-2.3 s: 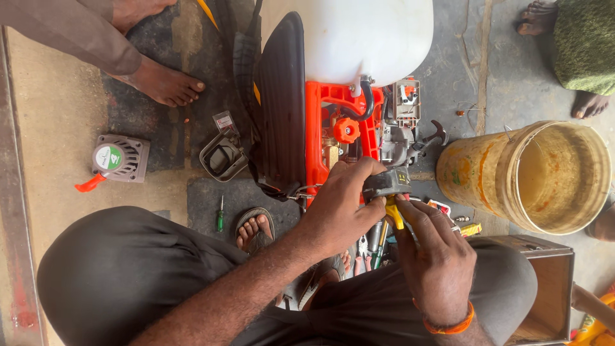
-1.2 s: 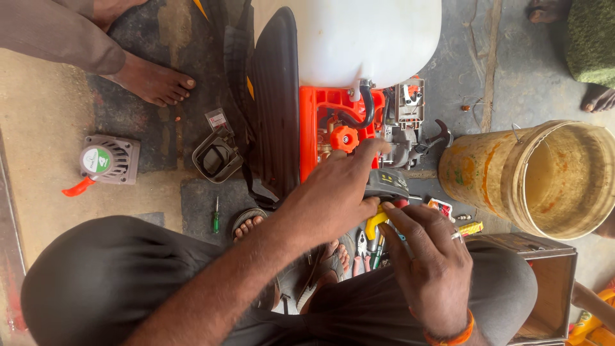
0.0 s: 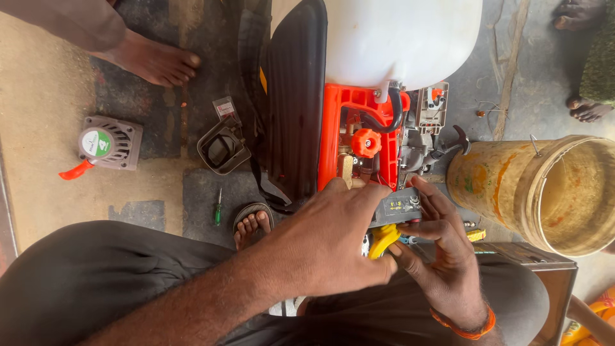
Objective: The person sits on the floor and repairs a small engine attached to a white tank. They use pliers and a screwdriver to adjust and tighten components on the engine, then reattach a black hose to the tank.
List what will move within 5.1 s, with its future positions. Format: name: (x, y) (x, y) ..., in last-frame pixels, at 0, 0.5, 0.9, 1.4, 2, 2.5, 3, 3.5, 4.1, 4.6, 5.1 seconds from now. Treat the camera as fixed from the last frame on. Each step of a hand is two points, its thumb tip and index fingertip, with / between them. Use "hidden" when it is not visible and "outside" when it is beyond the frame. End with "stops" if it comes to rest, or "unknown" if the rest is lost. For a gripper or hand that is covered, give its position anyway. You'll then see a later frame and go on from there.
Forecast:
grey throttle control with yellow lever: (392, 215) (381, 201) (378, 202) (378, 202) (382, 202) (384, 203) (388, 209) (384, 206) (384, 204) (387, 204) (385, 196)
left hand: (392, 271)/(383, 199) (379, 237)/(371, 186) (377, 228)/(367, 184) (377, 223)/(367, 173) (382, 222)/(377, 184) (373, 239)/(376, 188) (380, 246)/(378, 197) (366, 225)/(371, 181) (371, 221)/(360, 173) (378, 215)/(363, 178) (382, 216)/(365, 175)
right hand: (389, 250)/(402, 230) (388, 239)/(403, 224) (385, 239)/(399, 225) (385, 240)/(403, 230) (365, 243)/(398, 216) (372, 228)/(404, 216) (375, 233)/(405, 222) (373, 250)/(410, 221) (393, 240)/(410, 231) (399, 237)/(411, 231) (396, 217)/(408, 209)

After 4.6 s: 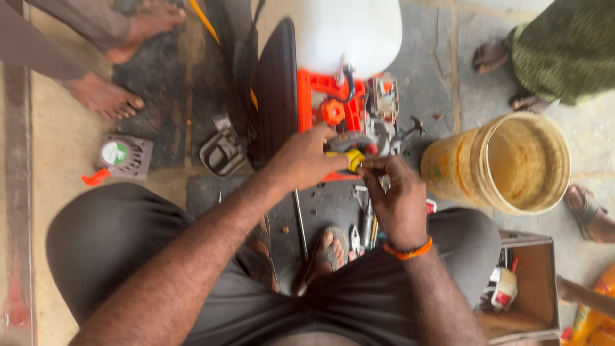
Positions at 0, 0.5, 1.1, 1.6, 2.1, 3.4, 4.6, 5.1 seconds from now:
left hand: (346, 162)/(333, 143) (348, 162)/(334, 140) (351, 160)/(335, 136) (355, 156)/(335, 142) (359, 155)/(342, 158) (347, 165)/(339, 146) (345, 160)/(330, 140) (348, 159)/(334, 141)
right hand: (361, 171)/(369, 166) (358, 159)/(368, 156) (363, 168)/(371, 164) (364, 163)/(368, 160) (369, 165)/(373, 158) (369, 166)/(369, 136) (363, 176)/(371, 171) (363, 172)/(366, 154)

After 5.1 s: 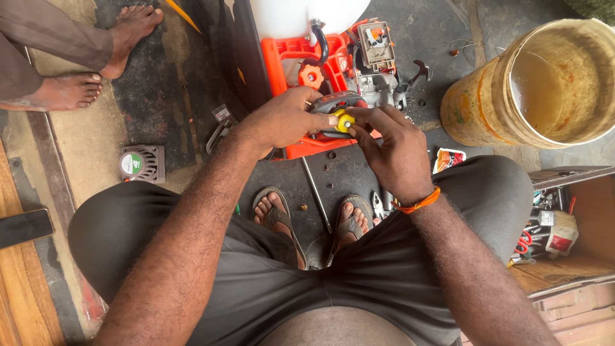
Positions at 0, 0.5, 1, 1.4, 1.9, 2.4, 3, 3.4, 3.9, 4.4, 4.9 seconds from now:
left hand: (336, 121)/(324, 105) (336, 119)/(324, 104) (341, 114)/(324, 100) (347, 119)/(326, 105) (342, 120)/(325, 106) (341, 122)/(322, 100) (338, 124)/(324, 95) (337, 123)/(324, 89) (341, 124)/(329, 100) (343, 118)/(325, 112) (350, 117)/(321, 109)
right hand: (351, 132)/(350, 112) (346, 135)/(350, 109) (338, 136)/(353, 111) (336, 134)/(354, 113) (337, 136)/(349, 109) (351, 130)/(357, 101) (348, 128)/(362, 74) (343, 132)/(351, 83) (347, 129)/(346, 86) (358, 133)/(366, 85) (345, 135)/(351, 104)

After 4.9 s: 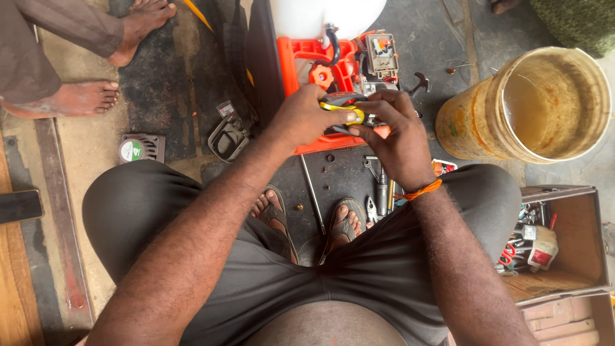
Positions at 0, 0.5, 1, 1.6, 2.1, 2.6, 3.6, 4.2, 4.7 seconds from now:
grey throttle control with yellow lever: (347, 112) (344, 113) (330, 98) (326, 100) (338, 109) (362, 106) (360, 92) (237, 39) (201, 40)
backpack sprayer with white tank, orange frame and engine: (317, 47) (317, 47) (317, 47) (317, 47) (317, 47) (317, 47) (317, 47) (270, 32) (266, 12)
left hand: (356, 118)/(328, 110) (344, 117)/(330, 108) (324, 98)/(315, 93) (325, 99)/(314, 90) (340, 116)/(326, 99) (364, 123)/(363, 84) (372, 113)/(358, 84) (260, 59)/(242, 38) (224, 56)/(202, 31)
right hand: (351, 133)/(359, 105) (385, 123)/(380, 107) (358, 123)/(363, 101) (362, 117)/(359, 102) (346, 122)/(355, 88) (364, 135)/(371, 75) (421, 108)/(406, 109) (259, 140)/(270, 117) (323, 123)/(324, 117)

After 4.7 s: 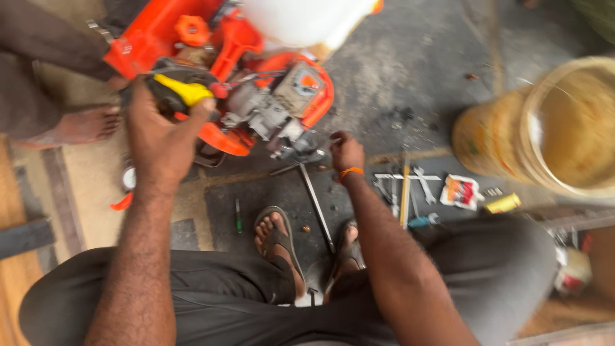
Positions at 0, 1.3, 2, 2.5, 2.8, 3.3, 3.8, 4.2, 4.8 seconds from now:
grey throttle control with yellow lever: (181, 90) (188, 64) (275, 88) (323, 136) (325, 115) (384, 182) (389, 229) (398, 209) (395, 219)
backpack sprayer with white tank, orange frame and engine: (255, 46) (237, 34) (264, 54) (280, 69) (280, 66) (306, 99) stops
left hand: (207, 104)/(181, 80) (213, 83)/(176, 64) (294, 120)/(273, 96) (340, 158)/(309, 128) (344, 145)/(320, 117) (389, 206)/(373, 179) (364, 233)/(374, 222) (393, 234)/(393, 219) (388, 241)/(377, 210)
right hand: (328, 143)/(330, 136) (264, 197)/(278, 192) (310, 175)/(301, 151) (363, 179)/(358, 163) (369, 184)/(367, 165) (486, 224)/(520, 191) (413, 240)/(413, 228) (415, 202)/(411, 216) (402, 215)/(397, 216)

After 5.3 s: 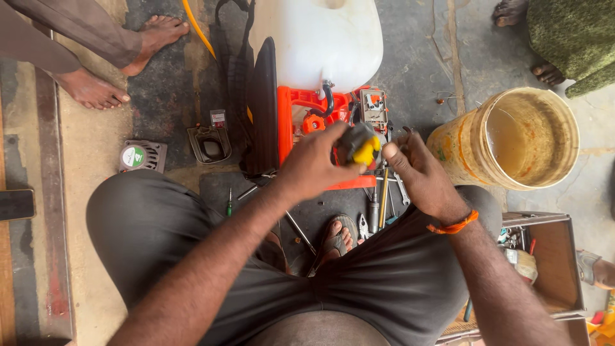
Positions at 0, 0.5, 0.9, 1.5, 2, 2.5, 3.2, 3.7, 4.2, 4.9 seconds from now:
grey throttle control with yellow lever: (357, 146) (349, 133) (343, 127) (349, 132) (318, 111) (297, 115) (300, 133) (306, 144) stops
left hand: (362, 173)/(353, 136) (346, 151)/(340, 106) (346, 119)/(333, 111) (341, 112)/(335, 123) (326, 124)/(305, 122) (319, 117)/(301, 133) (313, 123)/(300, 138) (315, 151)/(313, 144) (318, 166)/(305, 149) (316, 162)/(303, 146)
right hand: (387, 151)/(383, 151) (353, 156)/(360, 128) (347, 145)/(361, 131) (332, 152)/(366, 143) (314, 133)/(340, 134) (303, 163)/(324, 134) (280, 173)/(283, 163) (336, 153)/(329, 153) (318, 153)/(315, 151) (313, 149)/(315, 145)

